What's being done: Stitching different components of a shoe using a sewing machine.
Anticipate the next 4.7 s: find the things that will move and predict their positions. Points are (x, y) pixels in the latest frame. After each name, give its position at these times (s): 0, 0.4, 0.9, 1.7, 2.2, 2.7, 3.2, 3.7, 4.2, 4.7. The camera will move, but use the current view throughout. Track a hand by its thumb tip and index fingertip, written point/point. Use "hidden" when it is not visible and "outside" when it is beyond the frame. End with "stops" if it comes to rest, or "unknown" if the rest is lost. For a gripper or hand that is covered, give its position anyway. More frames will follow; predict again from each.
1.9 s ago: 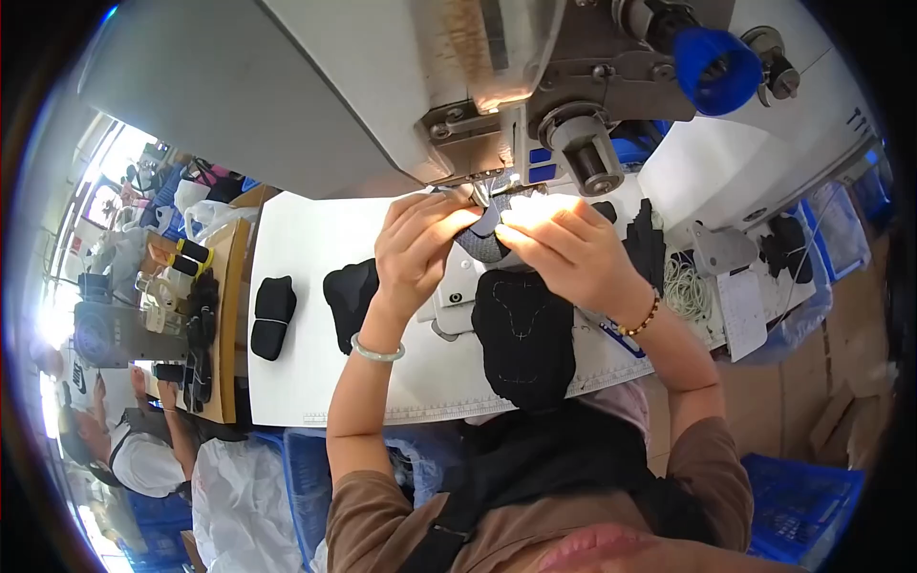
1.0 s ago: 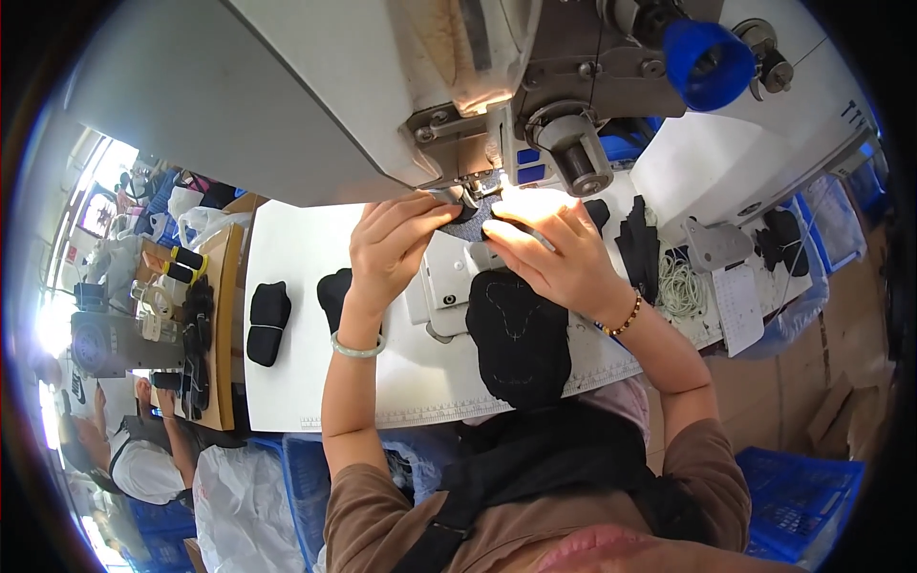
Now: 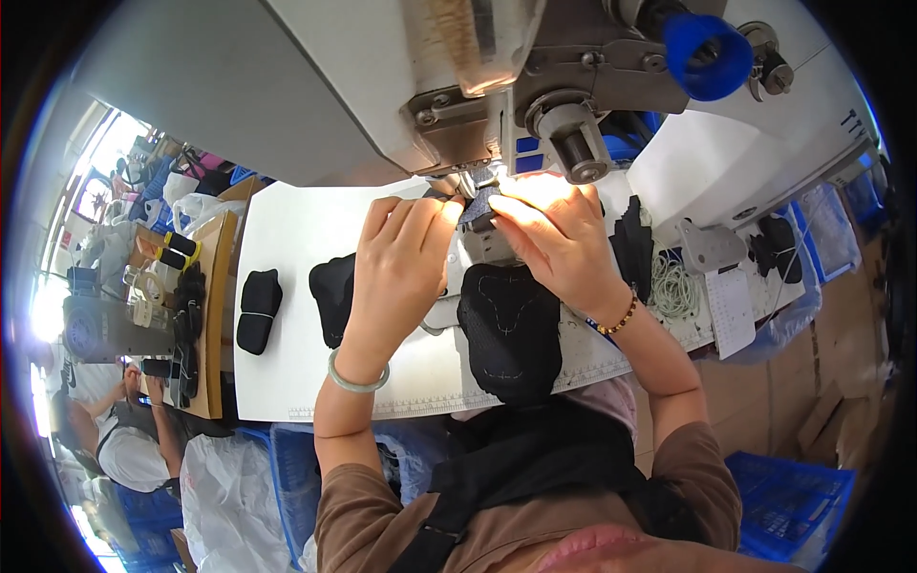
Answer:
black mesh shoe tongue with patch: (474, 209) (467, 217) (473, 246) (481, 229) (471, 216) (465, 207) (434, 209) (443, 230) (455, 247) (471, 240)
left hand: (442, 233)/(454, 209) (445, 238)/(451, 215) (445, 260)/(476, 224) (450, 242)/(468, 211) (443, 222)/(456, 197) (433, 192)/(424, 169) (414, 172)/(430, 168) (431, 195)/(446, 183) (436, 209)/(445, 195) (447, 230)/(455, 216)
right hand: (501, 227)/(498, 204) (502, 225)/(500, 198) (504, 264)/(499, 251) (514, 251)/(508, 239) (508, 235)/(494, 218) (505, 224)/(500, 205) (500, 225)/(495, 210) (495, 245)/(477, 225) (494, 258)/(469, 244) (515, 251)/(493, 232)

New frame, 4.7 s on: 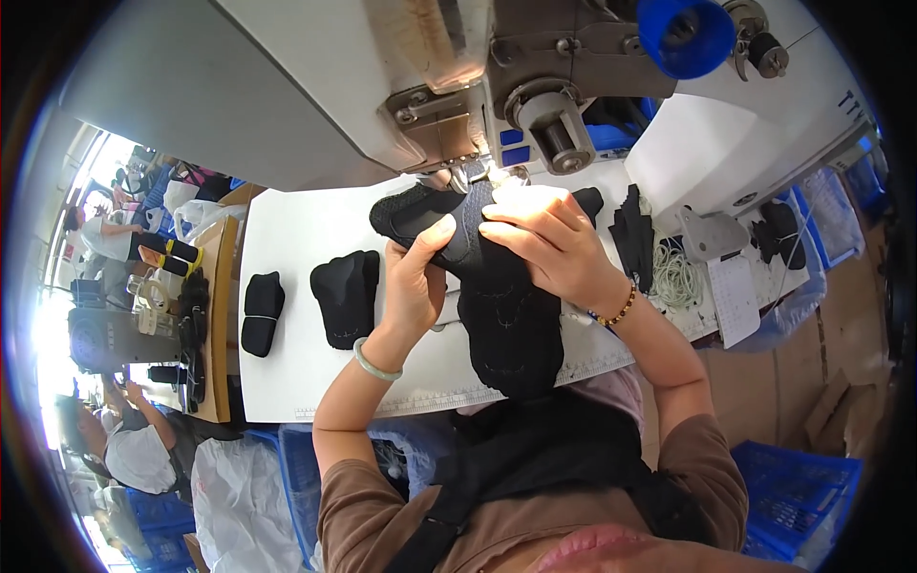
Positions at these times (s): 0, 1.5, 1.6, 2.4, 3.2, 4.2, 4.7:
black mesh shoe tongue with patch: (466, 236) (469, 229) (469, 230) (394, 216) (343, 300) stops
black mesh shoe tongue: (512, 335) (512, 335) (512, 335) (512, 335) (507, 326) (493, 324) (476, 315)
black T-shaped patch: (587, 202) hidden hidden hidden (566, 206) (506, 296) (492, 270)
left hand: (442, 227)/(450, 213) (440, 200)/(449, 193) (438, 200)/(450, 193) (360, 194)/(363, 182) (495, 304)/(468, 263) (490, 292)/(491, 261) (481, 267)/(504, 266)
right hand: (511, 246)/(488, 228) (531, 230)/(505, 216) (530, 232)/(505, 217) (556, 200)/(551, 193) (574, 220)/(581, 204) (518, 323)/(520, 314) (511, 304)/(516, 291)

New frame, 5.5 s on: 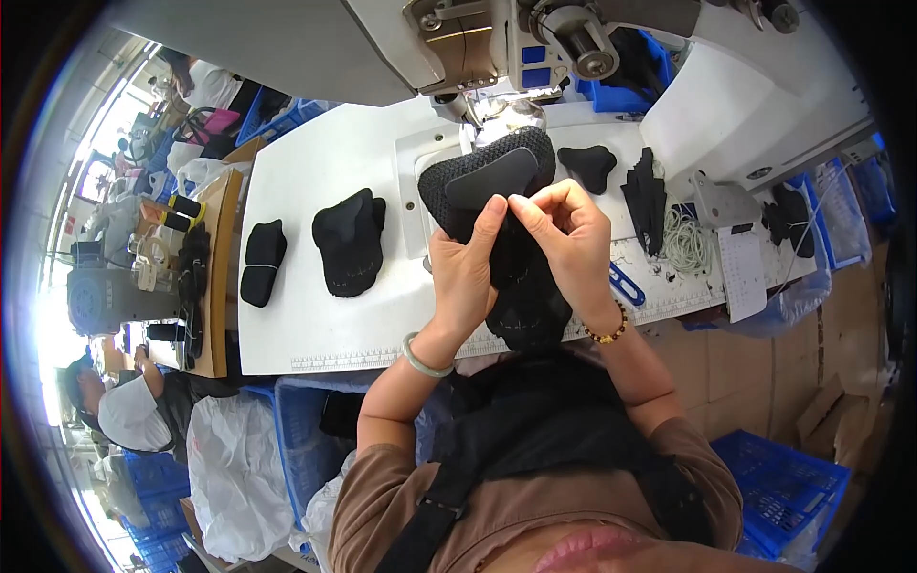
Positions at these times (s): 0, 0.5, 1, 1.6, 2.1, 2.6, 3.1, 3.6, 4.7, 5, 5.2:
black mesh shoe tongue: (494, 205) (492, 202) (493, 209) (495, 214) (497, 212) (475, 197) (459, 196) (486, 168) (485, 163) (481, 159) (472, 157)
black T-shaped patch: (491, 180) (490, 182) (488, 186) (488, 189) (489, 189) (473, 177) (442, 179) (461, 142) (471, 144) (456, 138) (446, 135)
left hand: (494, 203)/(498, 186) (491, 203)/(495, 186) (483, 199)/(491, 184) (487, 197)/(493, 188) (486, 198)/(488, 189) (467, 183)/(470, 176) (428, 168)/(439, 165) (448, 126)/(459, 121) (460, 136)/(466, 125) (453, 124)/(460, 118) (452, 118)/(459, 115)
right hand: (517, 203)/(530, 211) (515, 205)/(527, 213) (527, 195)/(560, 169) (516, 179)/(539, 187) (519, 182)/(535, 186) (547, 170)/(558, 169) (510, 201)/(468, 196) (531, 173)/(489, 147) (537, 177)/(505, 161) (534, 172)/(504, 154) (528, 178)/(502, 160)

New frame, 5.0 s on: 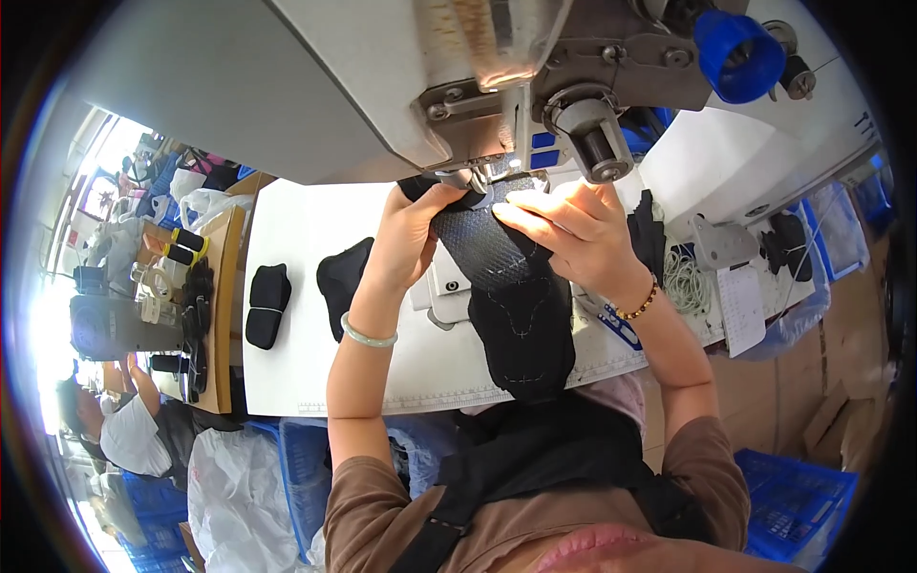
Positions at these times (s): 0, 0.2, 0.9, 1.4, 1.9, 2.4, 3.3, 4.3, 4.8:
black mesh shoe tongue: (484, 231) (478, 227) (481, 218) (481, 216) (483, 212) (473, 217) (475, 219) (488, 215) (499, 206)
black T-shaped patch: (458, 198) (449, 195) (453, 198) (448, 198) (435, 204) (438, 221) (457, 225) (483, 224) (495, 218)
left hand: (455, 183)/(462, 175) (455, 176)/(461, 172) (454, 177)/(461, 171) (444, 184)/(462, 179) (449, 195)/(464, 193) (467, 213)/(466, 196) (454, 208)/(457, 193) (467, 253)/(443, 201) (475, 245)/(486, 215)
right hand: (535, 230)/(506, 216) (530, 237)/(504, 222) (531, 236)/(512, 222) (540, 230)/(521, 216) (558, 200)/(537, 174) (560, 176)/(538, 144) (565, 181)/(567, 170) (530, 219)/(526, 256) (533, 214)/(532, 252)

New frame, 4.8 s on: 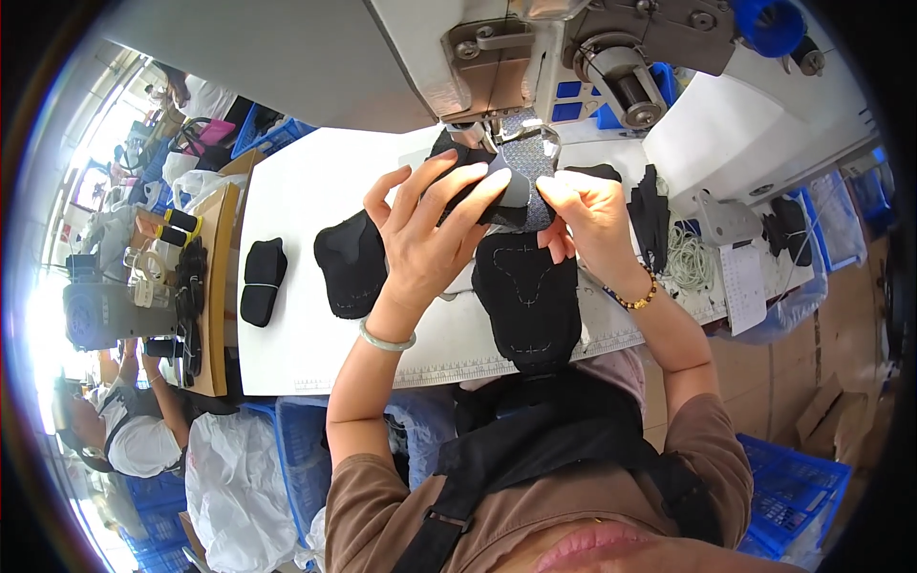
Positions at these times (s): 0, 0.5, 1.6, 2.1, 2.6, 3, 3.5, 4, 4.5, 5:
black mesh shoe tongue: (509, 172) (513, 181) (481, 175) (479, 174) (496, 164) (494, 167) (501, 166) (478, 197) (500, 194) (502, 196)
black T-shaped patch: (504, 183) (518, 190) (475, 166) (472, 169) hidden hidden hidden (463, 207) (505, 203) (508, 197)
left hand: (482, 212)/(497, 180) (488, 207)/(502, 185) (452, 172)/(466, 156) (444, 170)/(454, 156) (449, 183)/(467, 162) (455, 187)/(469, 168) (465, 197)/(479, 171) (455, 207)/(484, 173) (467, 233)/(496, 180) (473, 220)/(496, 187)
right hand: (544, 180)/(541, 220) (559, 203)/(557, 192) (520, 202)/(508, 186) (518, 203)/(504, 176) (517, 204)/(509, 180) (521, 194)/(511, 175) (526, 196)/(518, 171) (530, 194)/(530, 174) (528, 235)/(526, 219) (541, 227)/(539, 217)

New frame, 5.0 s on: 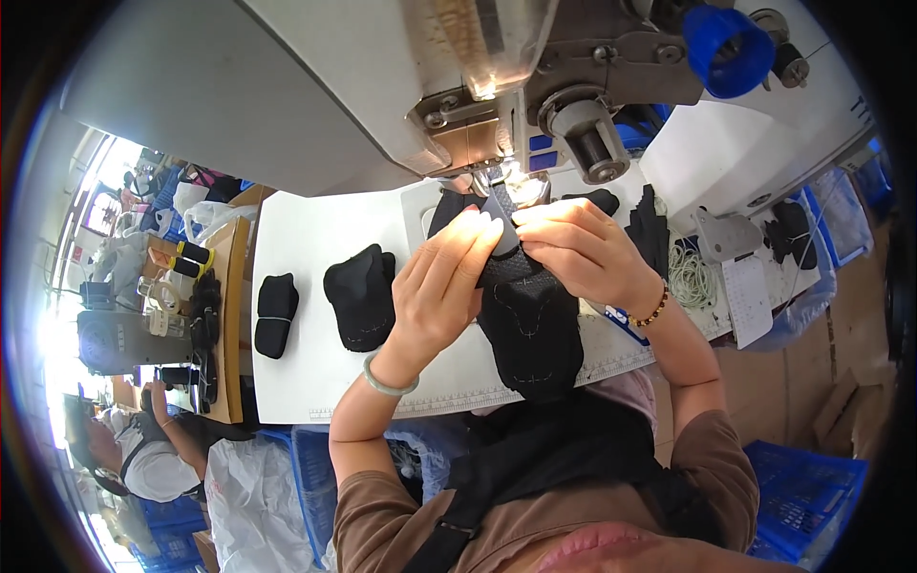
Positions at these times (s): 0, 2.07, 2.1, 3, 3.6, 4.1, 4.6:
black mesh shoe tongue: (496, 232) (452, 227) (453, 228) (492, 249) (516, 239) (504, 235) (484, 234)
black T-shaped patch: (502, 232) (444, 193) (444, 194) (447, 223) (471, 226) (458, 218) (439, 198)
left hand: (470, 256)/(489, 224) (437, 198)/(458, 180) (440, 201)/(459, 180) (474, 237)/(476, 213) (510, 237)/(510, 223) (495, 216)/(493, 202) (457, 205)/(466, 196)
right hand: (535, 259)/(532, 251) (506, 245)/(492, 222) (505, 251)/(490, 228) (543, 248)/(520, 232) (551, 231)/(537, 207) (553, 224)/(528, 204) (548, 229)/(518, 217)

